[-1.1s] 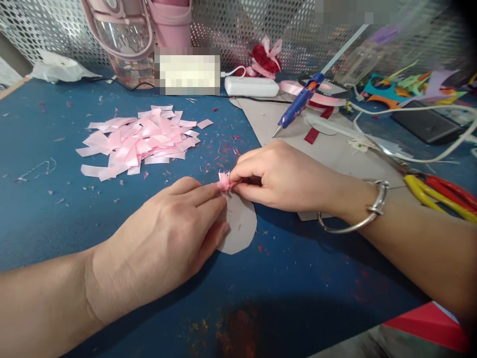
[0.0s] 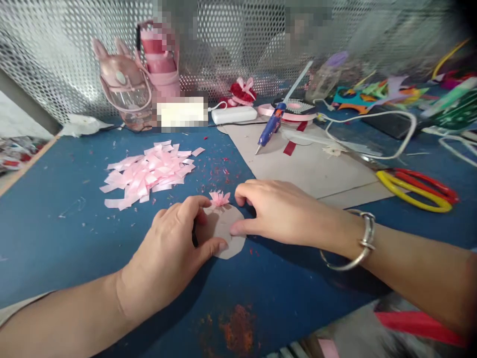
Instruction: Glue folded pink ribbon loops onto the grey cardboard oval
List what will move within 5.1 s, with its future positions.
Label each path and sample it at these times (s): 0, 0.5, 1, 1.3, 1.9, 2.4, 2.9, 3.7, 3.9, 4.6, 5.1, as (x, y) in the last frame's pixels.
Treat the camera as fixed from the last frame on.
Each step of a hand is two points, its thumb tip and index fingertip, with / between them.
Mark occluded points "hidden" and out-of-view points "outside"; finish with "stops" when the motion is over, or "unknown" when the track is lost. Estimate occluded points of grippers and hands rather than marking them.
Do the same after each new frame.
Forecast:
grey cardboard oval with pink ribbon loops: (221, 231) (221, 233) (221, 222) (230, 233) (228, 252) (228, 258) (226, 234) (223, 229) (224, 219) (210, 211) (210, 220)
left hand: (218, 237)/(209, 210) (218, 243)/(209, 205) (205, 216)/(197, 196) (200, 228)/(210, 202) (205, 233)/(218, 218) (210, 239)/(224, 232) (207, 216)/(205, 208) (205, 234)/(207, 218) (214, 226)/(191, 181) (200, 195)/(201, 198) (207, 198)/(209, 199)
right hand: (232, 227)/(244, 209) (230, 243)/(238, 207) (229, 220)/(219, 214) (239, 226)/(237, 215) (238, 219)/(236, 224) (241, 227)/(234, 237) (225, 242)/(238, 235) (223, 237)/(233, 248) (221, 229)/(227, 235) (236, 177)/(229, 181) (237, 221)/(221, 223)

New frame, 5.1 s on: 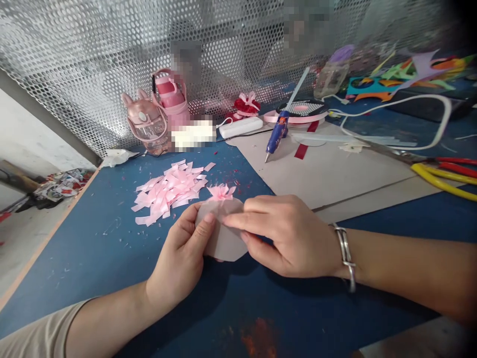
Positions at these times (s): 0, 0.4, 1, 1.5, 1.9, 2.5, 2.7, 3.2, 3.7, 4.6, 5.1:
grey cardboard oval with pink ribbon loops: (222, 232) (230, 236) (237, 246) stops
left hand: (218, 212)/(220, 212) (220, 215)/(224, 211) (227, 228)/(235, 217) (229, 229)/(229, 210) (195, 192)/(189, 183) (204, 195)/(201, 187) (202, 193)/(199, 186) (155, 181)/(154, 179) (172, 193)/(179, 197) (184, 207)/(187, 206) (191, 201)/(187, 198)
right hand: (247, 232)/(232, 235) (243, 213)/(240, 204) (243, 211)/(241, 214) (263, 179)/(254, 161) (250, 160)/(250, 155) (241, 183)/(239, 172) (251, 177)/(249, 167) (284, 175)/(273, 189) (312, 133)/(311, 128) (311, 148)/(304, 149) (288, 150)/(294, 152)

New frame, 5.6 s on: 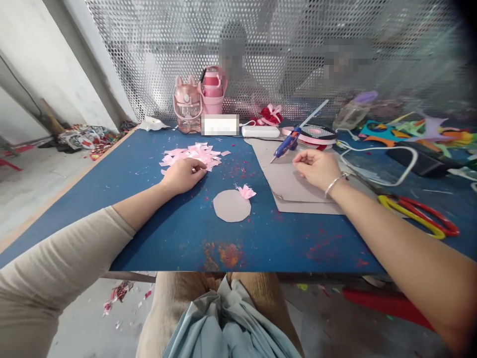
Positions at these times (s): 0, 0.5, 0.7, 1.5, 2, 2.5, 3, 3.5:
left hand: (205, 170)/(202, 169) (205, 171)/(202, 170) (205, 171)/(203, 169) (205, 171)/(202, 170) (204, 171)/(202, 169) (218, 173)/(221, 161) (227, 181)/(225, 158) (223, 176)/(224, 162)
right hand: (291, 164)/(294, 164) (292, 166)/(293, 166) (291, 166)/(292, 166) (287, 169)/(289, 168) (289, 167)/(290, 167) (273, 170)/(270, 170) (240, 218)/(228, 172) (243, 218)/(230, 173)

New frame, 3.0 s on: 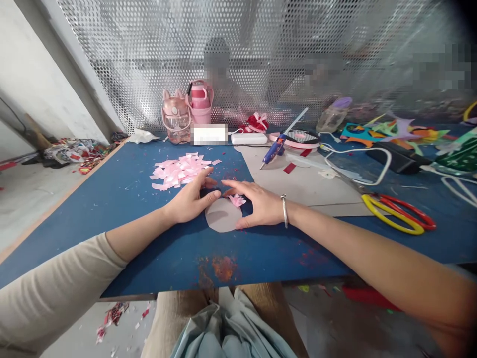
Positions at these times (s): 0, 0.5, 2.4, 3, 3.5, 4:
blue hot glue gun: (274, 151) (274, 151) (274, 151) (266, 156) (259, 161) (260, 166)
short pink ribbon strip: (216, 162) (216, 162) (218, 161) (231, 175) (233, 178) (234, 180)
left hand: (218, 192)/(216, 169) (214, 187)/(215, 172) (217, 161)/(212, 163) (224, 178)/(232, 176) (226, 184)/(233, 182) (226, 185)/(233, 183)
right hand: (234, 228)/(219, 182) (237, 227)/(221, 184) (286, 155)/(277, 142) unknown

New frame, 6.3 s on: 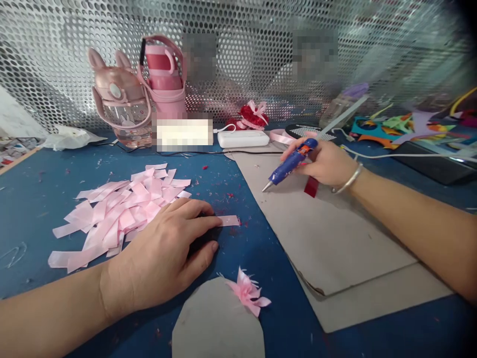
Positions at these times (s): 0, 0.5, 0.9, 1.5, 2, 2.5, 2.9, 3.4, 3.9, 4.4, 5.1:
short pink ribbon strip: (227, 221) (226, 224) (222, 223) (223, 225) (228, 268) (228, 306) (221, 312) hidden hidden hidden hidden
left hand: (213, 239)/(226, 227) (215, 229)/(223, 231) (210, 211)/(217, 213) (211, 214)/(215, 219) unknown
right hand: (289, 168)/(288, 156) (331, 154)/(344, 131) (241, 219)/(230, 221) (234, 219)/(231, 227) (264, 258)/(256, 269) (269, 281)/(260, 298) (280, 230)/(279, 240) unknown

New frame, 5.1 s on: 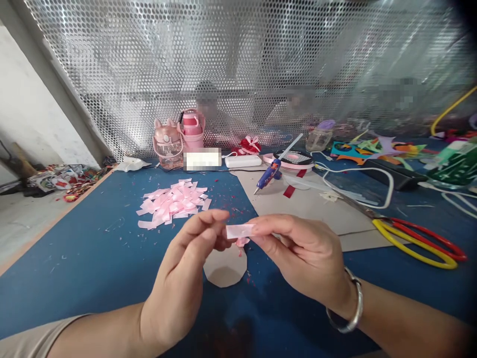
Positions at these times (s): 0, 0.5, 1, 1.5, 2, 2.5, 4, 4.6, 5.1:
short pink ribbon strip: (239, 231) (241, 234) (242, 237) (242, 236) (243, 239) (241, 241) (242, 244) (244, 249) (250, 253)
left hand: (219, 225)/(226, 225) (229, 239)/(239, 241) (231, 243)/(241, 244) (226, 245)/(235, 245) (230, 244)/(237, 247) (234, 248)/(240, 250) (234, 247)/(224, 232) (239, 252)/(223, 232) (241, 257)/(231, 244)
right hand: (254, 232)/(252, 236) (253, 236)/(248, 240) (250, 240)/(249, 248) (262, 240)/(255, 247) (249, 237)/(248, 222) (251, 245)/(246, 247) (249, 247)/(273, 216) (257, 252)/(279, 230) (254, 253)/(271, 239)

